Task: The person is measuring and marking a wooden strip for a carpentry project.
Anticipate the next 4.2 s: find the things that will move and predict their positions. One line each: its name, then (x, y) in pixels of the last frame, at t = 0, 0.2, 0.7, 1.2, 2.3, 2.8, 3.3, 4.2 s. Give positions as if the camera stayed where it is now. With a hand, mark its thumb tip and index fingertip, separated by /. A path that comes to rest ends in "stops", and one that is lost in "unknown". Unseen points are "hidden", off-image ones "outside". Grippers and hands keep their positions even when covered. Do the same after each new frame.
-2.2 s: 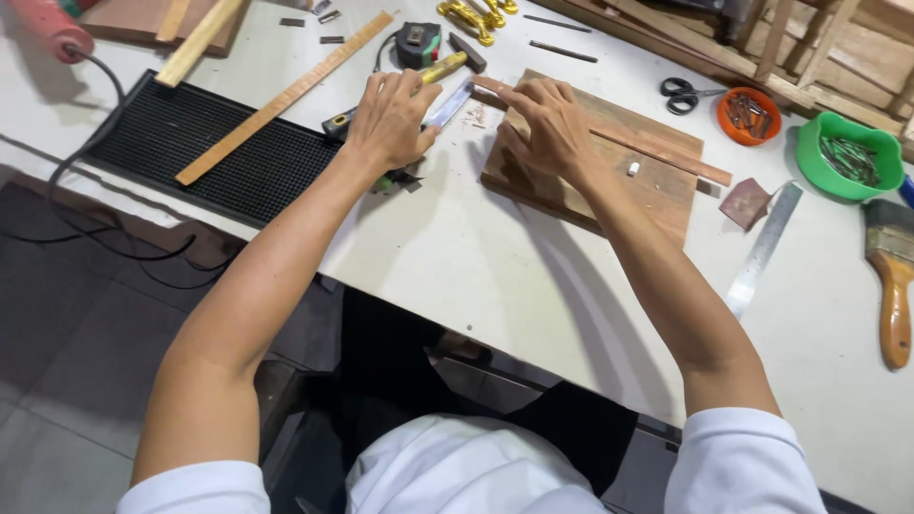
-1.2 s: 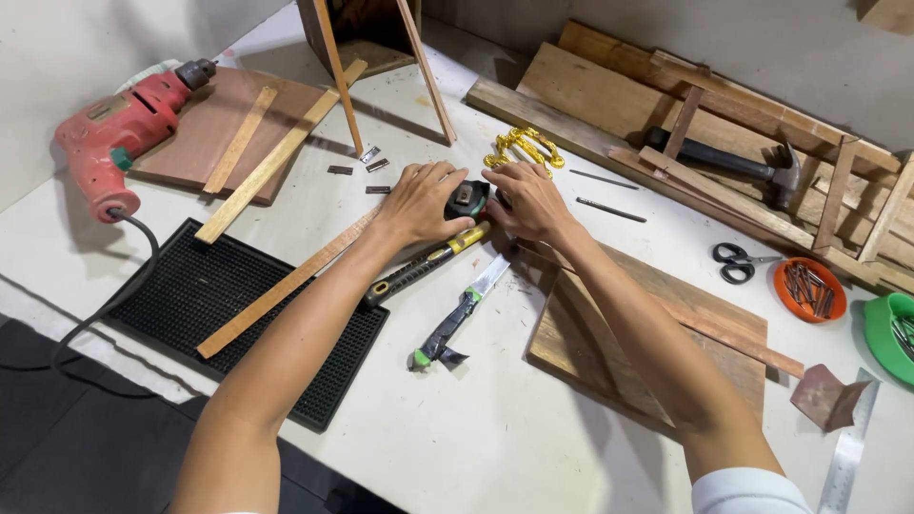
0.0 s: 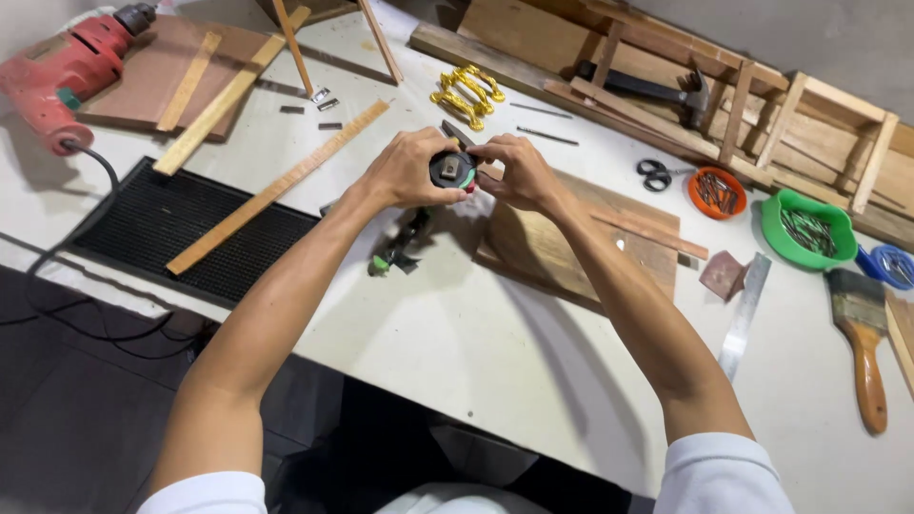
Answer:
black and green tape measure: (451, 170) (489, 194) (596, 236) (650, 245) (659, 219) (545, 188) (527, 191) (653, 227)
left hand: (461, 198)/(456, 154) (498, 228)/(499, 185) (610, 275)/(627, 233) (670, 275)/(688, 250) (690, 238)/(695, 213) (566, 208)/(573, 182) (551, 203)/(561, 188) (692, 230)/(680, 234)
right hand: (478, 177)/(467, 152) (518, 207)/(507, 180) (636, 260)/(628, 231) (690, 270)/(690, 244) (696, 235)/(709, 227) (625, 216)/(632, 208) (607, 210)/(604, 205) (716, 245)/(720, 245)

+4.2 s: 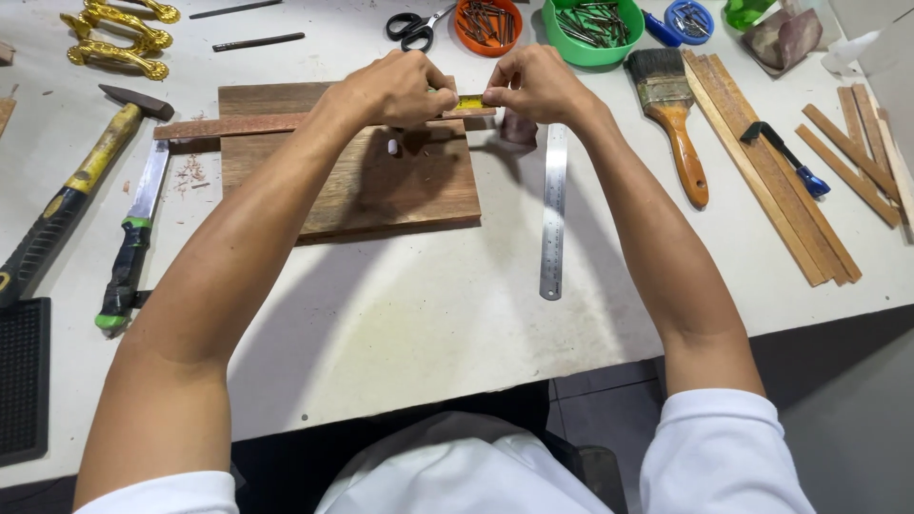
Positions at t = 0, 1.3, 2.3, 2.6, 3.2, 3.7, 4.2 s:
black and green tape measure: (433, 100) (430, 114) (323, 127) (330, 124) (327, 133) (322, 145) (319, 146)
left hand: (445, 98)/(443, 105) (460, 114)/(437, 118) (353, 117)/(344, 123) (352, 121)/(343, 122) (354, 130)/(343, 126) (357, 142)/(332, 114) (336, 142)/(322, 138)
right hand: (488, 98)/(493, 94) (471, 110)/(470, 105) (440, 123)/(439, 111) (418, 135)/(415, 118) (413, 146)/(415, 127) (359, 138)/(366, 134) (366, 143)/(372, 137)

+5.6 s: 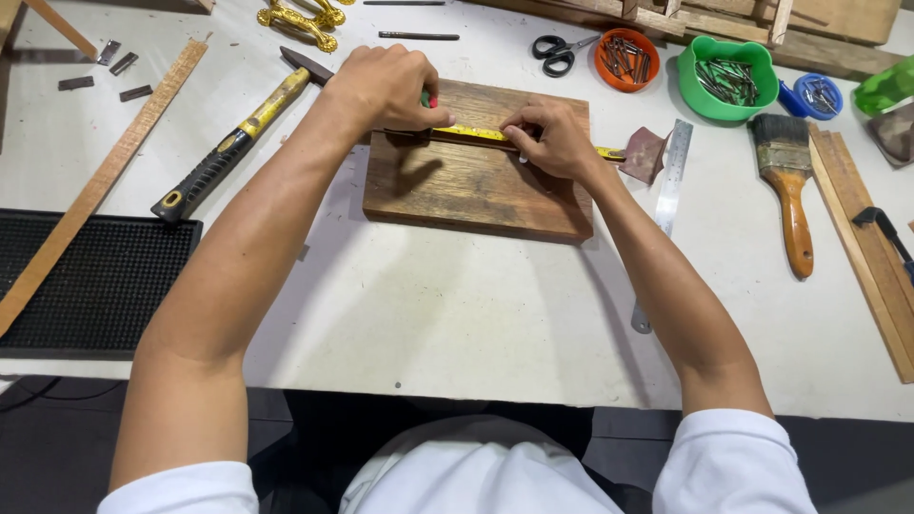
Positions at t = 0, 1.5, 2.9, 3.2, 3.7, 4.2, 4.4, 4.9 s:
black and green tape measure: (418, 106) (396, 98) (381, 83) (389, 86) (392, 88) (395, 90) stops
small white chalk piece: (523, 158) (524, 144) (511, 129) (496, 127) (507, 135) (497, 141) (496, 144) hidden
left hand: (448, 129)/(424, 101) (524, 150)/(503, 146) (462, 110)/(446, 87) (470, 120)/(450, 96) (470, 137)/(463, 119) stops
right hand: (507, 132)/(506, 130) (552, 144)/(549, 133) (512, 127)/(507, 118) (498, 127)/(492, 117) (508, 131)/(504, 126) (499, 140)/(499, 136) (499, 142)/(500, 137) (506, 138)/(500, 133)

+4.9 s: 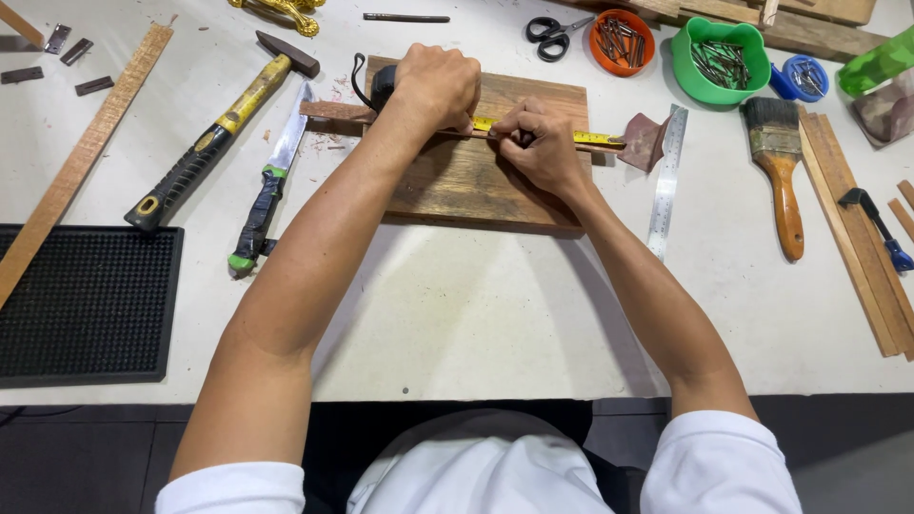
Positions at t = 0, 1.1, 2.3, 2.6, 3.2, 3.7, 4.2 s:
black and green tape measure: (387, 86) (397, 108) (411, 93) (430, 78) (466, 67) (468, 76) (450, 46)
left hand: (469, 137)/(456, 117) (436, 136)/(408, 110) (415, 94)/(424, 94) (450, 84)/(443, 74) (477, 95)/(471, 50) (480, 107)/(478, 46) (532, 109)/(515, 97)
right hand: (501, 134)/(495, 129) (499, 124)/(497, 124) (510, 115)/(532, 121) (511, 91)/(527, 89) (489, 62)/(484, 44) (478, 85)/(486, 64) (566, 103)/(575, 52)

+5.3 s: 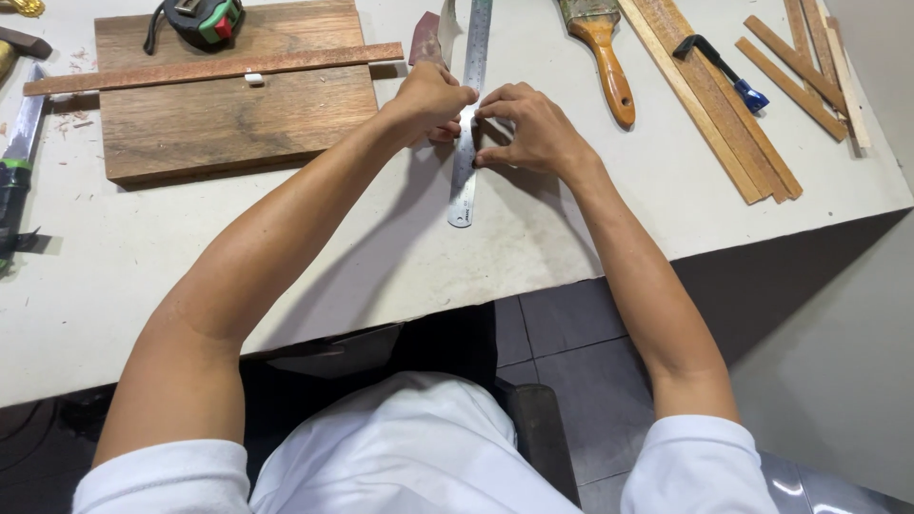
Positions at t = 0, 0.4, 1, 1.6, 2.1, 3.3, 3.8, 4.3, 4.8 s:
steel ruler: (470, 97) (475, 98) (475, 104) (476, 109) (428, 102) (246, 145) (239, 152) (294, 150) (305, 145)
left hand: (473, 91)/(461, 101) (485, 106)/(475, 125) (472, 92)/(456, 92) (471, 107)/(464, 119) (428, 104)/(420, 103) (249, 125)/(246, 110) (242, 125)/(239, 114) (292, 112)/(285, 98) (296, 101)/(286, 82)
right hand: (479, 165)/(479, 117) (481, 163)/(481, 119) (481, 165)/(483, 117) (481, 167)/(482, 122) (433, 125)/(431, 78) (314, 99)/(308, 91) (277, 120)/(269, 101) (328, 106)/(330, 101) (332, 105)/(334, 97)

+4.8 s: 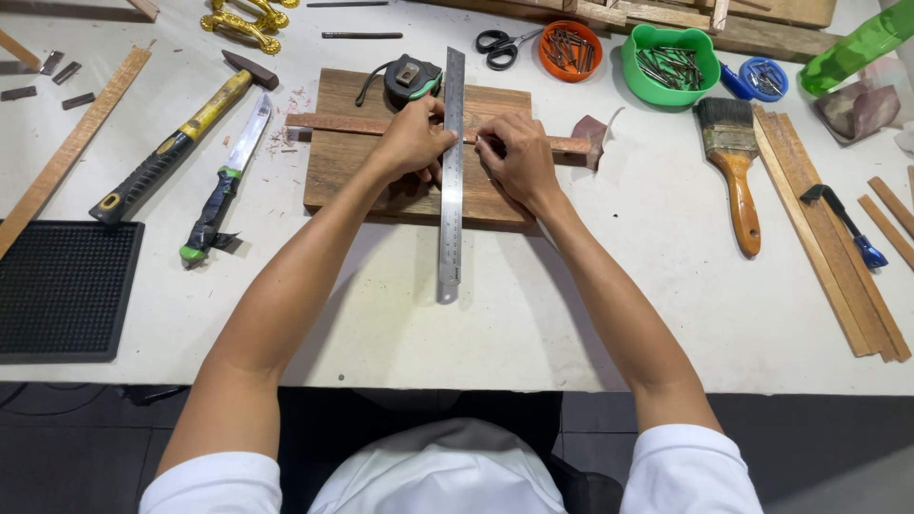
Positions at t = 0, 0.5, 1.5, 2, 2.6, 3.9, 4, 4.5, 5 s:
steel ruler: (453, 174) (452, 174) (449, 174) (450, 175) (449, 175) (445, 183) (448, 186) (454, 188) (625, 198)
small white chalk piece: (470, 138) (473, 123) (465, 130) (462, 130) (463, 134) (495, 165) (490, 166) (492, 154) (492, 154)
left hand: (454, 135)/(445, 116) (457, 136)/(448, 118) (451, 138)/(445, 119) (451, 138)/(443, 119) (449, 140)/(442, 121) (450, 148)/(451, 125) (455, 151)/(454, 126) (461, 155)/(462, 130) (631, 176)/(642, 146)
right hand: (480, 143)/(483, 137) (474, 125)/(473, 117) (468, 127)/(471, 120) (466, 129)/(466, 123) (470, 132)/(468, 130) (495, 165)/(493, 159) (491, 171)/(491, 165) (496, 173)/(499, 139) (629, 194)/(647, 142)

